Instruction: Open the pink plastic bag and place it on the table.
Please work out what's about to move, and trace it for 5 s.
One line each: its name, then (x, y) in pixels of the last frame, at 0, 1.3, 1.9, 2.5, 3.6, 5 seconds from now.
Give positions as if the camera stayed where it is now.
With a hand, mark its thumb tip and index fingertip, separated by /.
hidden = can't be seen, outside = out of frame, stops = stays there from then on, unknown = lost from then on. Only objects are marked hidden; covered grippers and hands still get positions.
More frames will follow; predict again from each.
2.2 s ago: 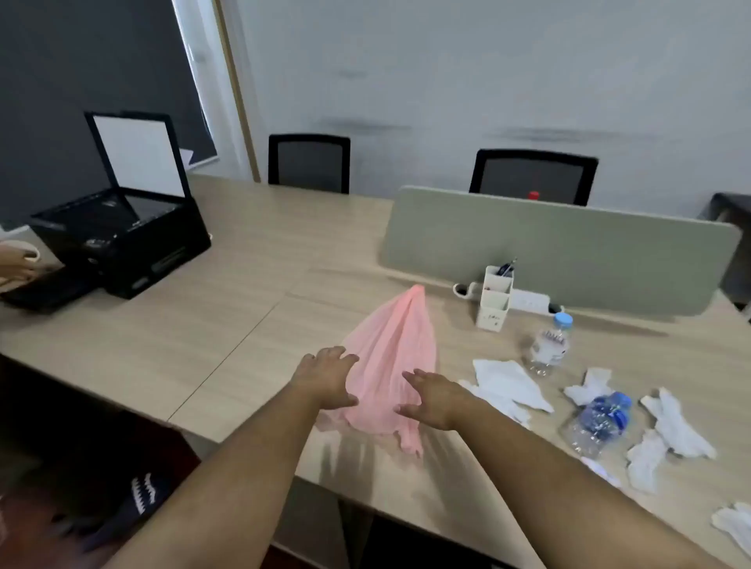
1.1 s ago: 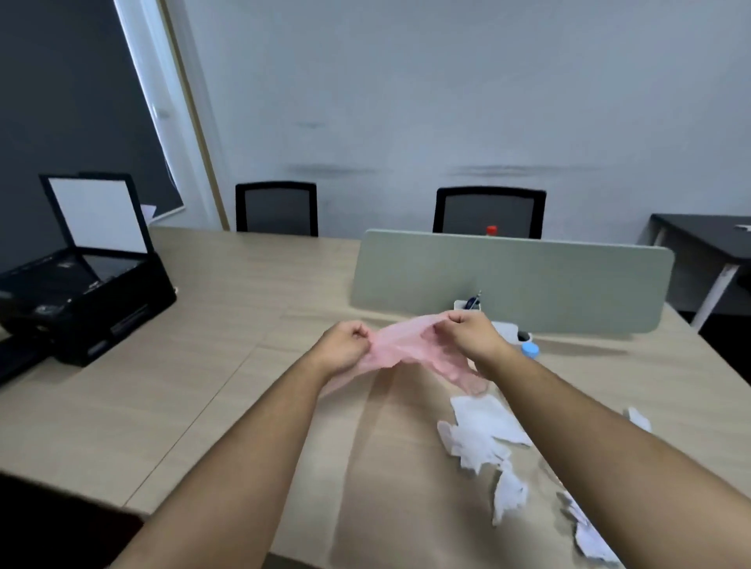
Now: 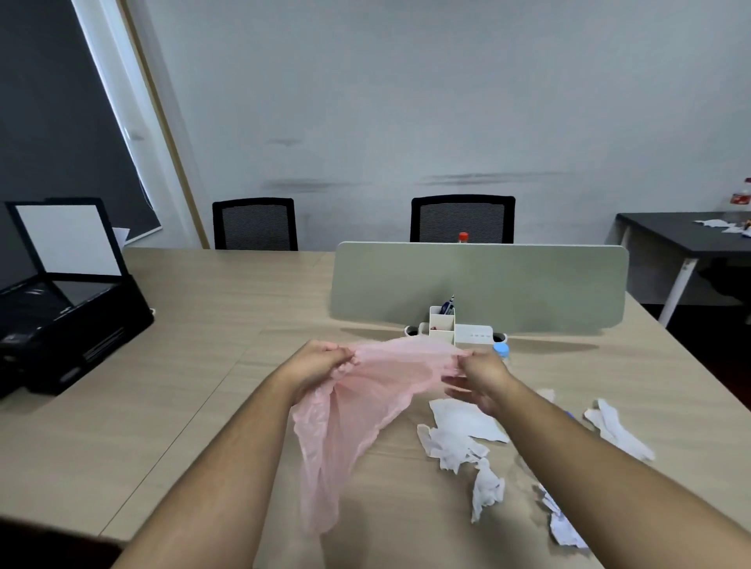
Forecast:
pink plastic bag: (358, 405) (394, 436) (394, 416) (369, 457) (396, 445) (385, 434)
left hand: (353, 353)/(356, 367) (383, 380)/(391, 339) (295, 336)/(314, 308) (367, 419)/(363, 365) (274, 397)/(295, 351) (274, 394)/(302, 364)
right hand: (462, 365)/(451, 361) (413, 313)/(420, 333) (439, 352)/(438, 365) (419, 347)/(418, 354) (454, 357)/(454, 369) (459, 356)/(455, 369)

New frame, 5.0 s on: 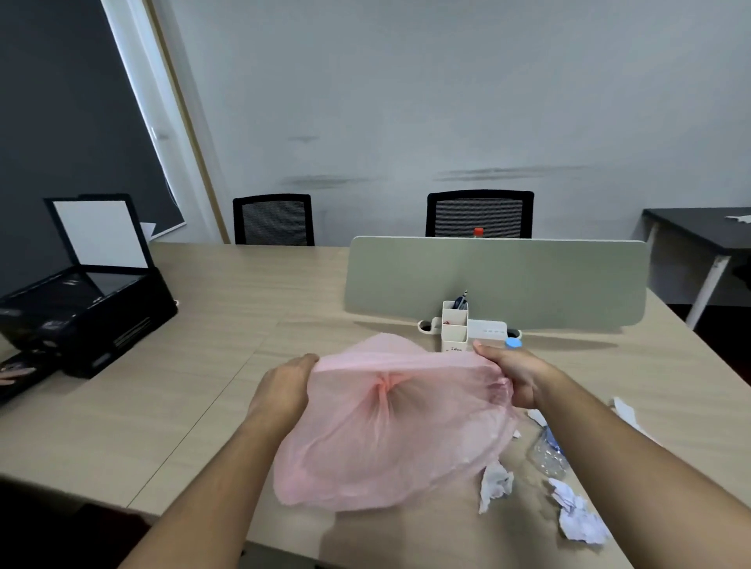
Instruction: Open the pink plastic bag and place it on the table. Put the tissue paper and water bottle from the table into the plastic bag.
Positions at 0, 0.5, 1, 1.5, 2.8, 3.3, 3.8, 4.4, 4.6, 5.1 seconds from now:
pink plastic bag: (393, 422) (418, 444) (410, 413) (417, 461) (365, 404) (375, 389) (384, 393) (397, 390) stops
water bottle with white label: (513, 348) (513, 348) (513, 348) (513, 348) (513, 348) (513, 348) (513, 348) (513, 348) (496, 357) (493, 342)
crumpled white tissue: (468, 441) (468, 441) (468, 441) (468, 441) (468, 441) (468, 441) (453, 383) (395, 346) stops
small twisted white tissue: (495, 485) (495, 485) (495, 485) (495, 485) (495, 485) (495, 485) (461, 407) (403, 444) stops
left hand: (287, 381)/(314, 353) (391, 352)/(402, 342) (347, 319)/(364, 315) (407, 416)/(434, 379) (315, 332)/(344, 297) (367, 338)/(374, 305) (374, 332)/(393, 314) (387, 332)/(400, 310) stops
right hand: (468, 348)/(465, 361) (433, 333)/(438, 354) (449, 347)/(439, 354) (427, 349)/(429, 365) (434, 365)/(441, 332) (489, 473)/(451, 431) (470, 396)/(464, 391) (482, 346)/(474, 335) (504, 355)/(503, 333) (515, 326)/(509, 320)

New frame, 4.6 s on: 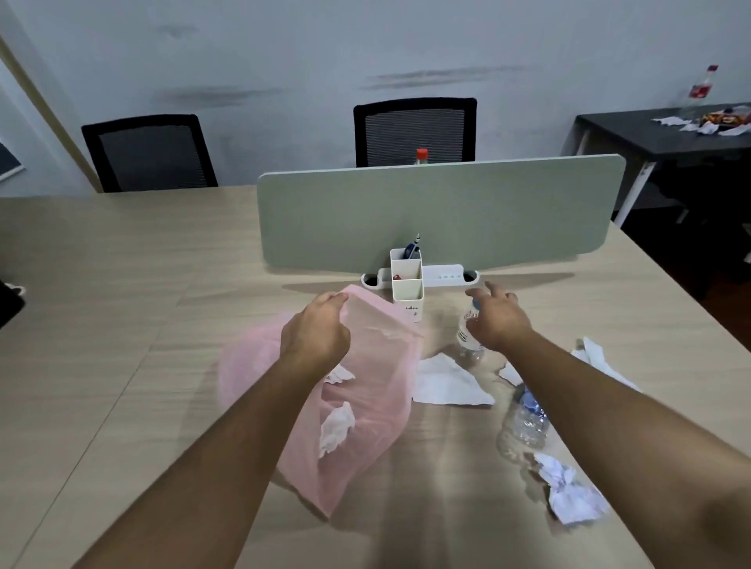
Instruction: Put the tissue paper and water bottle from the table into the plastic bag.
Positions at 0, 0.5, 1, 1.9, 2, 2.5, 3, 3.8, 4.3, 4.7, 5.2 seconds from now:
pink plastic bag: (346, 389) (350, 393) (363, 393) (384, 398) (384, 396) (370, 389) (368, 399) (370, 395) (367, 401) (399, 377) (448, 395)
water bottle with white label: (472, 331) (474, 321) (352, 421) (370, 431) stops
water bottle with blue label: (527, 419) (527, 419) (527, 419) (542, 415) (536, 411) (376, 408) (457, 418) stops
flat white tissue: (448, 384) (448, 384) (448, 384) (448, 384) (448, 384) (448, 384) (448, 384) (447, 370) (440, 373) (434, 376) (427, 379)
crumpled white paper ball: (570, 492) (570, 492) (570, 492) (570, 492) (570, 492) (570, 492) (570, 492) (570, 492) (570, 492) (570, 492) (518, 445)
left hand: (333, 321)/(343, 286) (331, 322)/(347, 282) (346, 340)/(361, 295) (379, 345)/(393, 306) (376, 343)/(388, 304) (356, 337)/(370, 294) (359, 336)/(373, 294) (352, 330)/(366, 289) (366, 339)/(393, 296) (453, 330)/(479, 290) (449, 324)/(485, 292)
right hand: (475, 318)/(469, 289) (494, 288)/(484, 280) (368, 419)/(365, 402) (552, 403)/(522, 384) (545, 410)/(514, 379) (374, 424)/(372, 373) (418, 384)/(409, 373) (470, 359)/(471, 362) (420, 405)/(403, 373) (563, 475)/(537, 428) (539, 460)/(535, 449)

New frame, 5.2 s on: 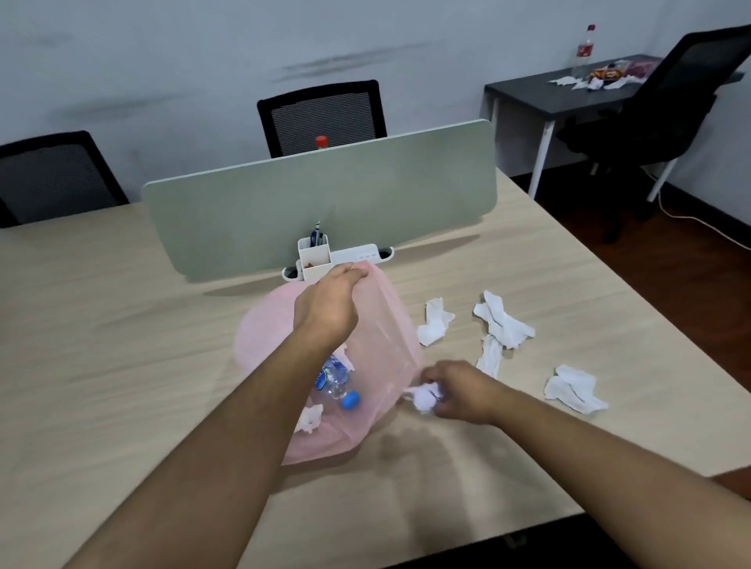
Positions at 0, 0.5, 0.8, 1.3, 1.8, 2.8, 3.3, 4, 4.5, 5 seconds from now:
pink plastic bag: (343, 364) (313, 379) (319, 377) (325, 352) (338, 340) (338, 330) (338, 330) (332, 334) (351, 336) (353, 337)
crumpled white paper ball: (425, 397) (353, 381) (353, 381) (353, 381) (353, 381) (353, 381) (353, 381) (353, 381) hidden hidden
small folded white tissue: (434, 321) (434, 321) (434, 321) (434, 321) (434, 321) (434, 321) (427, 331) (342, 326) hidden hidden
long crumpled white tissue: (502, 320) (502, 320) (502, 320) (502, 320) (502, 320) (489, 315) (450, 320) (355, 319) hidden hidden
wide folded white tissue: (575, 389) (575, 389) (575, 389) (575, 389) (575, 389) (575, 389) (575, 389) (575, 389) (543, 377) (513, 365)
left hand: (333, 299)/(365, 264) (299, 318)/(320, 303) (315, 374)/(315, 360) (250, 346)/(261, 296) (330, 332)/(325, 277) (316, 310)/(316, 269) (315, 313)/(313, 274) (316, 322)/(317, 281) (387, 338)/(393, 309) (381, 337)/(385, 304)
right hand: (432, 404)/(429, 396) (376, 385)/(374, 376) (389, 396)/(383, 380) (389, 319)/(388, 292) (477, 356)/(461, 324) (441, 310)/(435, 302) (434, 347)/(429, 337) (355, 354)/(337, 327) (547, 372)/(532, 344) (523, 362)/(515, 360)

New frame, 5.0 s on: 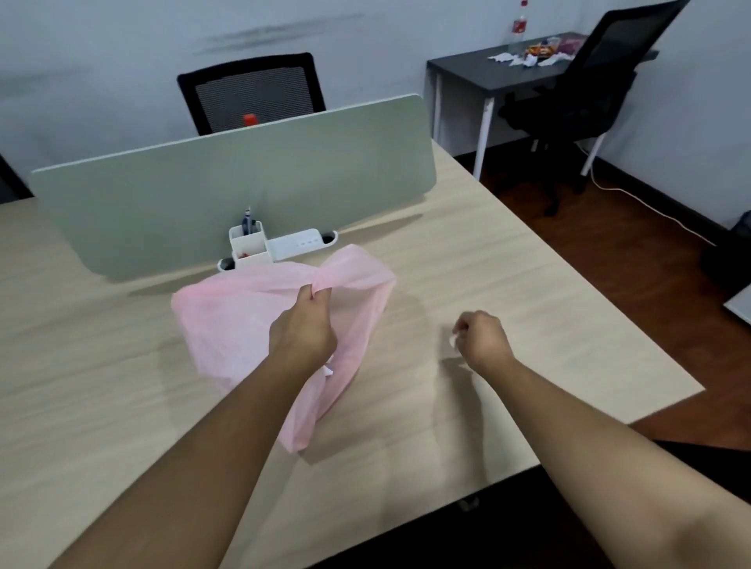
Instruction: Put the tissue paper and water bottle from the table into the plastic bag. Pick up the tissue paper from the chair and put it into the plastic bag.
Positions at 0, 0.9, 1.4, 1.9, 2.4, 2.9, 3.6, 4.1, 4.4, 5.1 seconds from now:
pink plastic bag: (287, 328) (270, 334) (258, 220) (336, 221) (346, 253) (369, 282) (353, 294) stops
wide folded white tissue: (455, 341) (295, 333) hidden hidden hidden hidden hidden hidden hidden hidden
left hand: (319, 326)/(322, 291) (180, 319)/(178, 280) (132, 284)/(139, 241) (234, 280)/(235, 253) (271, 302)/(261, 226) (305, 325)/(296, 251) (263, 462)/(297, 393) outside outside unknown
right hand: (463, 337)/(456, 336) (344, 354)/(334, 348) (365, 141)/(350, 122) (445, 94)/(438, 71) (440, 235)/(420, 199) (453, 278)/(437, 244) (499, 380)/(496, 339) outside outside unknown

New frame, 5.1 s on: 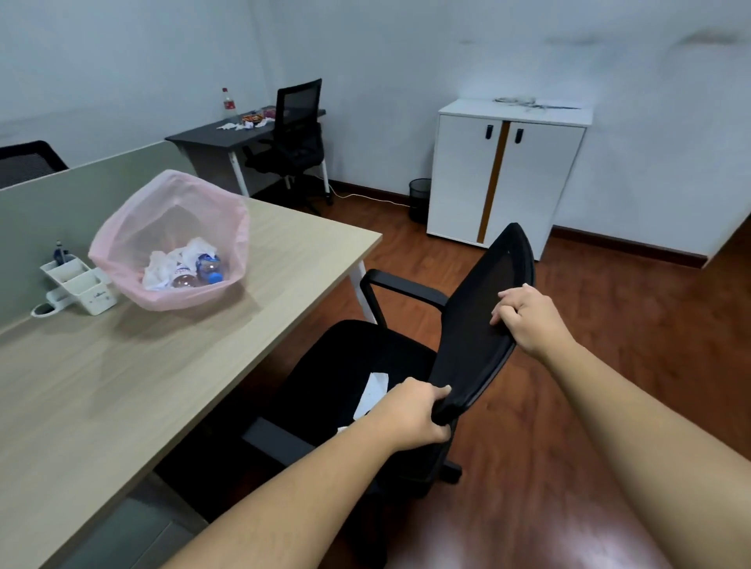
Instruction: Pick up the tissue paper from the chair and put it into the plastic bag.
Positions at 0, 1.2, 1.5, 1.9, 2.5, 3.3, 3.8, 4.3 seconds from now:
black mesh office chair: (411, 375) (423, 388) stops
rectangular white tissue strip: (372, 394) (372, 394) (372, 394) (398, 377) (393, 383) (220, 225) (170, 240) (141, 244)
square white tissue piece: (343, 431) (343, 431) (382, 432) (387, 395) (393, 393) (227, 237) (179, 254) (136, 260)
crumpled white tissue scrap: hidden (405, 419) (406, 433) (425, 398) (426, 379) (285, 208) (200, 246) hidden
tiny white tissue scrap: hidden (442, 394) (442, 394) (446, 387) (433, 381) (290, 210) (203, 247) hidden
left hand: (449, 426)/(453, 382) (370, 434)/(380, 418) (372, 433)/(378, 437) (385, 392)/(387, 397) (383, 384)/(388, 392) (200, 233)/(210, 234) (170, 264)/(166, 255) (188, 236)/(193, 233)
right hand: (508, 308)/(494, 329) (414, 411)/(417, 414) (413, 431)/(412, 432) (434, 400)/(436, 400) (433, 378)/(435, 383) (288, 211)/(292, 218) (200, 251)/(195, 244) (237, 230)/(230, 219)

